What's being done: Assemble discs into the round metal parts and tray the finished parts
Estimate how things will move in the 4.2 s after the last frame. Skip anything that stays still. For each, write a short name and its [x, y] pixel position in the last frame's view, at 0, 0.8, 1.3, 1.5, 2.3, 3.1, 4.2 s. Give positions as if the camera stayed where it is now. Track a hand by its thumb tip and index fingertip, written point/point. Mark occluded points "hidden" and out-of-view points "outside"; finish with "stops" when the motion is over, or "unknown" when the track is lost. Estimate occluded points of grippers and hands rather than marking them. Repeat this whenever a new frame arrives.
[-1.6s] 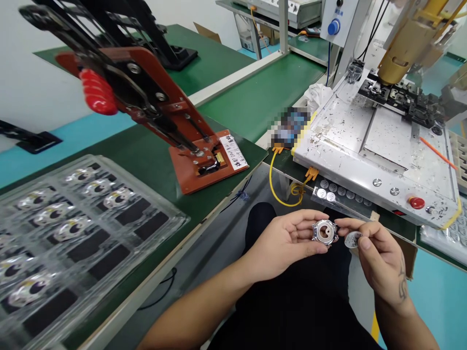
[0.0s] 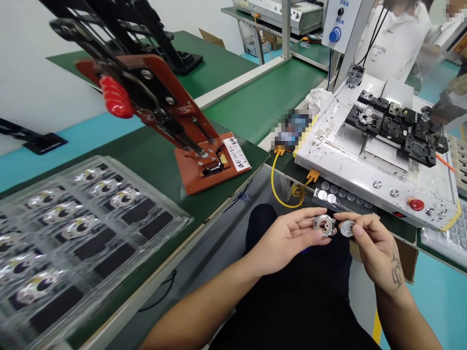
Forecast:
round metal watch case: [325, 226] [320, 227] [322, 226] [322, 225] [314, 212] [301, 221] [244, 175]
small silver disc: [347, 228] [324, 228] [323, 227] [323, 227] [314, 208] [304, 215] [255, 171]
left hand: [328, 236]/[329, 212] [322, 226]/[330, 213] [325, 231]/[332, 214] [322, 231]/[329, 215] [316, 215]/[313, 214] [306, 217]/[306, 214] [101, 105]/[107, 106]
right hand: [353, 226]/[353, 236] [330, 223]/[333, 233] [329, 224]/[333, 234] [327, 225]/[337, 236] [315, 210]/[316, 210] [309, 226]/[297, 206] [253, 180]/[249, 167]

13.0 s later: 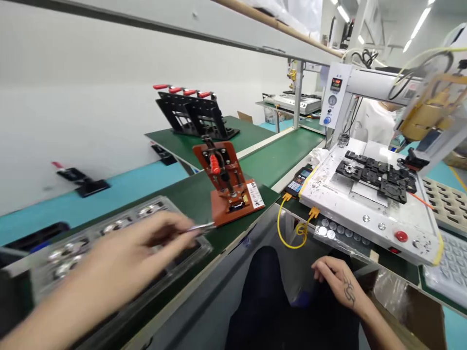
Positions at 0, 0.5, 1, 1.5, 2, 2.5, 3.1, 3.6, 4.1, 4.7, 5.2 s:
round metal watch case: [350, 169] [350, 169] [350, 169] [348, 165] [338, 155] [327, 172] [321, 225] [325, 245] [325, 246] [322, 241] [321, 244]
round metal watch case: [200, 228] [355, 220] [387, 191] [392, 171] [349, 166] [349, 165] [359, 164] [359, 164] [359, 164] hidden hidden
left hand: [213, 227]/[209, 228] [338, 222]/[343, 226] [347, 174]/[352, 162] [349, 171]/[351, 166] [339, 162]/[341, 152] [328, 182]/[330, 168] [323, 236]/[323, 221] [324, 255]/[328, 243] [325, 257]/[327, 244] [327, 253]/[324, 236] [319, 242]/[325, 234]
right hand: [318, 262]/[313, 275] [339, 230]/[339, 212] [370, 201]/[374, 195] [378, 181]/[382, 177] [344, 172]/[347, 170] [348, 165]/[348, 165] [419, 247]/[431, 257] [333, 236]/[329, 233] [339, 255]/[334, 255] [341, 244]/[342, 247] [341, 248]/[344, 257]

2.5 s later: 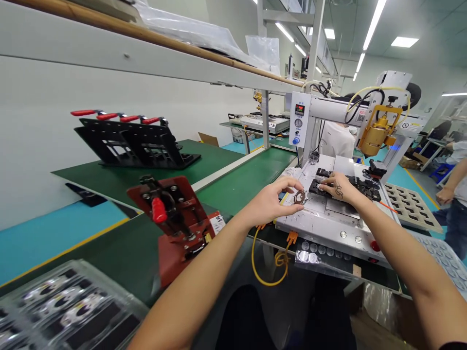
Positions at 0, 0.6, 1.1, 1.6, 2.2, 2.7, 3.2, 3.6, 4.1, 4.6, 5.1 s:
round metal watch case: [299, 197] [302, 253] [309, 272] [310, 273] [304, 271] [303, 276] [302, 279] [304, 282] [305, 283] [298, 277] [284, 271]
small silver disc: hidden hidden hidden hidden [323, 272] [323, 279] [310, 281] [305, 283] [305, 285] [297, 278] [284, 272]
left hand: [302, 207]/[302, 192] [304, 265]/[303, 247] [310, 284]/[312, 268] [311, 286]/[312, 270] [310, 284]/[306, 264] [300, 275]/[306, 262] [299, 276]/[307, 264] [301, 280]/[308, 267] [306, 288]/[310, 270] [295, 284]/[296, 254] [284, 278]/[285, 275]
right hand: [321, 183]/[322, 182] [394, 252]/[404, 260] [316, 260]/[312, 256] [325, 279]/[321, 280] [324, 269]/[326, 271] [325, 274]/[329, 283] [313, 275]/[317, 285] [309, 277]/[314, 288] [309, 280]/[314, 290] [301, 278]/[300, 279] [283, 273]/[286, 271]

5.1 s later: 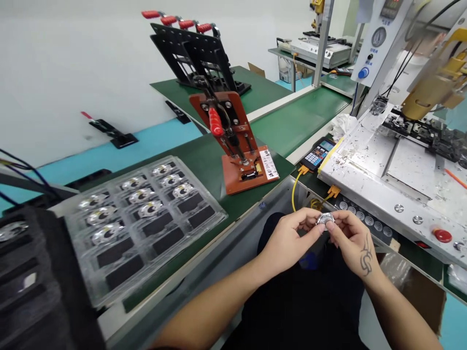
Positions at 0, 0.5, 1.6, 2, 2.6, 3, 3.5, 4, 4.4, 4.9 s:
round metal watch case: [325, 219] [322, 220] [320, 226] [322, 227] [319, 229] [321, 234] [315, 232] [313, 199] [279, 173] [261, 162]
small silver disc: [325, 220] [322, 221] [320, 227] [322, 228] [319, 229] [321, 234] [315, 231] [314, 199] [281, 172] [262, 162]
red-handled toggle press lever: [215, 122] [215, 122] [215, 122] [215, 122] [215, 122] [215, 122] [215, 122] [210, 113] [202, 55] [202, 55]
left hand: [326, 226]/[326, 222] [324, 224]/[322, 225] [323, 227]/[318, 231] [325, 228]/[319, 233] [321, 229]/[317, 231] [323, 234]/[319, 235] [317, 234]/[314, 231] [248, 95]/[216, 126] [186, 104]/[190, 109] [251, 176]/[250, 172]
right hand: [327, 221]/[327, 220] [323, 223]/[324, 223] [323, 226]/[322, 221] [326, 226]/[324, 223] [321, 243]/[318, 218] [322, 247]/[320, 220] [319, 241]/[311, 223] [310, 206]/[310, 188] [276, 180]/[278, 168] [259, 171]/[262, 165]

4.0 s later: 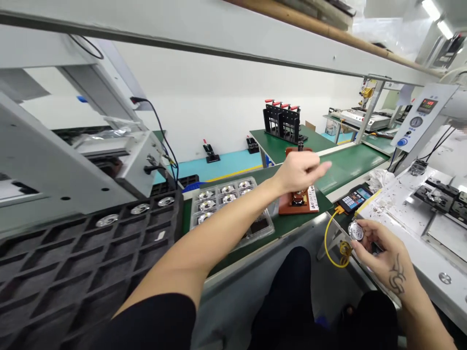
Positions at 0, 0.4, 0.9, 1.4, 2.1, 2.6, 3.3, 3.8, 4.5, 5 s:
round metal watch case: [298, 201] [298, 201] [297, 197] [259, 193] [249, 203] [278, 216] [285, 228] [33, 234] [52, 232] [52, 232]
small silver disc: hidden hidden [294, 196] [254, 191] [240, 200] [272, 214] [280, 229] [177, 230] [52, 232] [52, 232]
round metal watch case: [355, 231] [326, 205] [310, 194] [297, 198] [298, 202] stops
small silver disc: [355, 231] [326, 205] [310, 194] [297, 198] hidden hidden hidden hidden hidden hidden
round metal watch case: [252, 202] [252, 202] [252, 202] [252, 202] [252, 202] [252, 202] [252, 202] [252, 202] [252, 202] [269, 196]
red-handled toggle press lever: [303, 161] [300, 130] [300, 130] [300, 130] [300, 162] [303, 166] stops
left hand: [332, 159]/[309, 170] [284, 152]/[283, 155] [301, 203]/[300, 200] [262, 199]/[262, 193] [251, 210]/[256, 198] [276, 225]/[284, 210] [282, 232]/[281, 222] [83, 213]/[71, 209] [226, 198]/[230, 198] [268, 200]/[270, 198]
right hand: [351, 237]/[353, 222] [322, 210]/[324, 202] [307, 201]/[309, 196] [296, 204]/[296, 197] [302, 156]/[293, 165] [307, 200]/[300, 197] [291, 231]/[291, 227] [315, 260]/[315, 253] [314, 259]/[314, 255] [347, 264]/[340, 262]

